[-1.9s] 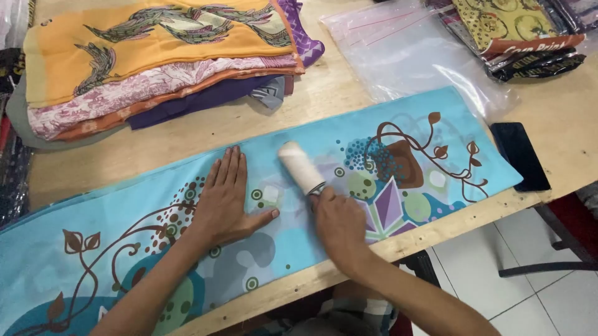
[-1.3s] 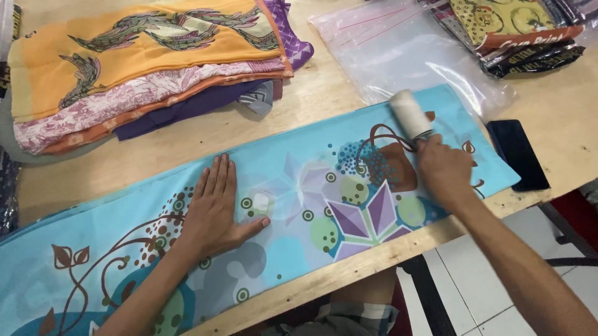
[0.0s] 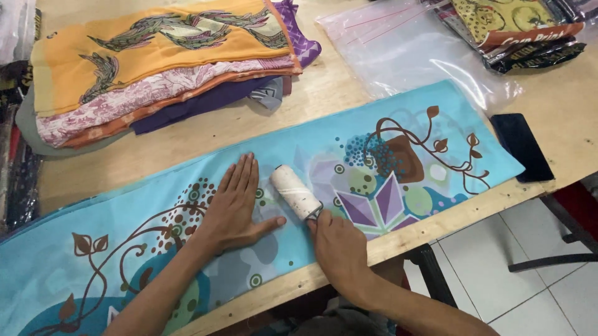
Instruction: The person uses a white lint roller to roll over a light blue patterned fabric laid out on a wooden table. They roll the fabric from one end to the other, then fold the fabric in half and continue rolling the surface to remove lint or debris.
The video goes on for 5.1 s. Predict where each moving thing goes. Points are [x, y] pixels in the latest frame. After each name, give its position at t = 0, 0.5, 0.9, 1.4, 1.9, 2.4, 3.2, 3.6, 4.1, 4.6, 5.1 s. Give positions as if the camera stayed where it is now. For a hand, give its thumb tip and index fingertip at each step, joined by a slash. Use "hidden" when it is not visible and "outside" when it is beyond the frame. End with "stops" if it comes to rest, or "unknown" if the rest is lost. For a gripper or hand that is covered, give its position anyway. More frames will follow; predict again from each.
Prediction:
white lint roller: [299, 196] [351, 162] [437, 129] [474, 125] [304, 239] [400, 189] [470, 182] [304, 244] [398, 192] [501, 174] [400, 187]
left hand: [284, 220]/[257, 160] [289, 227]/[258, 165] [289, 227]/[257, 166] [283, 222]/[257, 161] [299, 255]/[283, 181] [297, 258]/[282, 181] [297, 260]/[281, 184] [296, 266]/[282, 183] [296, 267]/[280, 185] [296, 268]/[282, 186] [299, 261]/[280, 188]
right hand: [310, 222]/[327, 228] [362, 187]/[377, 197] [444, 154]/[456, 164] [476, 153]/[486, 167] [315, 272]/[330, 272] [406, 219]/[421, 234] [470, 211]/[478, 230] [316, 277]/[330, 277] [408, 219]/[419, 237] [506, 201]/[520, 218] [414, 221]/[426, 228]

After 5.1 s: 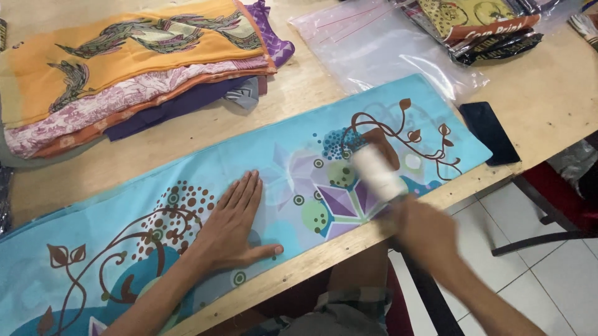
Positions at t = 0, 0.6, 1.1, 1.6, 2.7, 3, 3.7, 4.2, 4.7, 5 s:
white lint roller: [381, 177] [375, 160] [441, 123] [376, 132] [404, 100] [420, 93] [262, 161] [342, 113] [427, 89] [393, 97]
left hand: [286, 255]/[264, 185] [285, 249]/[264, 176] [285, 249]/[264, 176] [267, 207]/[253, 170] [256, 194]/[229, 156] [252, 193]/[228, 150] [259, 199]/[224, 152] stops
right hand: [395, 209]/[408, 215] [386, 186]/[403, 195] [450, 149]/[465, 158] [387, 165]/[399, 166] [412, 124]/[426, 131] [425, 113]/[443, 112] [277, 185]/[292, 190] [353, 138]/[368, 145] [433, 106]/[449, 115] [402, 126]/[415, 133]

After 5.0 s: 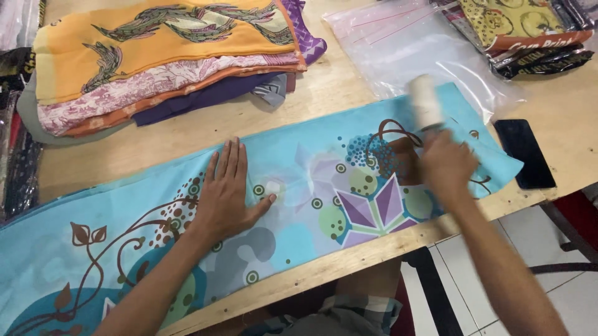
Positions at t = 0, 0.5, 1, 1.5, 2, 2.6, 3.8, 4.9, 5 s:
white lint roller: [426, 106] [323, 170] [415, 126] [517, 78] [316, 98] [320, 87] stops
left hand: [277, 199]/[246, 149] [285, 215]/[262, 160] [282, 212]/[261, 156] [283, 213]/[263, 156] [284, 217]/[261, 163] stops
right hand: [431, 137]/[444, 146] [332, 197]/[350, 203] [489, 139]/[491, 138] [515, 111]/[531, 123] [352, 92]/[361, 68] [457, 112]/[466, 113] [439, 112]/[450, 93] [322, 207]/[314, 171] [312, 215]/[302, 180]

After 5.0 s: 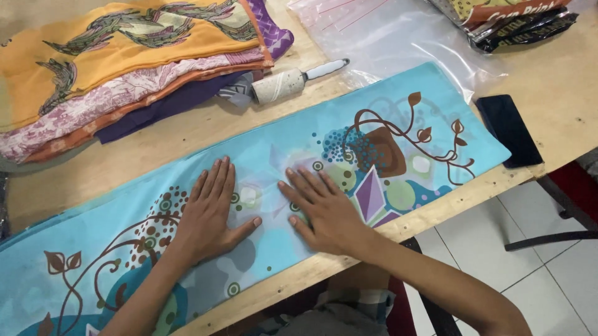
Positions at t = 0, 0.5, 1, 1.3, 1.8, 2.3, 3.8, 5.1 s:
light blue patterned fabric: [249, 212] [249, 212] [249, 212] [249, 212] [249, 212] [249, 212] [249, 212] [265, 208]
left hand: [264, 223]/[235, 168] [264, 222]/[236, 168] [264, 223]/[236, 168] [263, 224]/[235, 169] [262, 223]/[234, 169] [262, 223]/[234, 169] [260, 218]/[236, 163] [384, 89]/[371, 87]
right hand: [290, 221]/[278, 185] [390, 162]/[390, 133] [408, 131]/[418, 110] [273, 194]/[255, 168] [282, 144]/[275, 119] [360, 140]/[359, 111] [446, 83]/[454, 59] [489, 146]/[497, 148]

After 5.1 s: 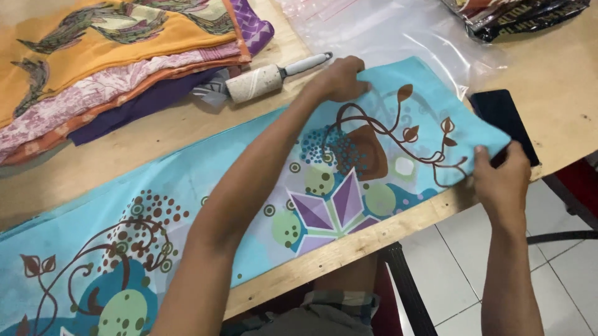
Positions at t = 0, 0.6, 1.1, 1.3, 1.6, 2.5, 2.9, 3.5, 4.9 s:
light blue patterned fabric: [245, 210] [287, 192] [285, 185] [259, 197] [230, 201] [230, 201] [238, 202] [249, 196] [238, 199]
left hand: [370, 85]/[357, 82] [412, 28]/[412, 19] [395, 11]/outside [358, 29]/[348, 7] [252, 125]/[252, 109] [202, 153]/[201, 136] [149, 181]/[155, 153] [81, 195]/[93, 184] [61, 230]/[40, 211]
right hand: [480, 148]/[489, 149] [582, 104]/[582, 89] unknown

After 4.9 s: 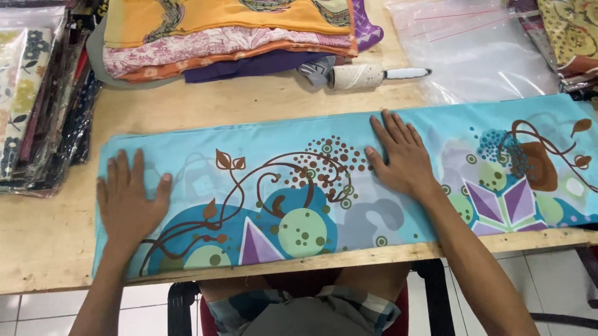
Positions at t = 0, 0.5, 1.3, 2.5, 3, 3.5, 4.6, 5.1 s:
white lint roller: [369, 76] [369, 76] [369, 76] [369, 76] [369, 76] [369, 76] [365, 77] [378, 154]
left hand: [167, 177]/[138, 150] [177, 212]/[154, 177] [115, 247]/[100, 251] [184, 250]/[177, 214] [112, 268]/[90, 249] [165, 294]/[160, 264] [204, 285]/[199, 253] [172, 280]/[172, 261]
right hand: [368, 147]/[373, 117] [369, 147]/[374, 117] [368, 147]/[373, 116] [368, 147]/[372, 116] [367, 147]/[371, 117] [367, 147]/[372, 117] [391, 87]/[394, 74] [384, 200]/[384, 196]

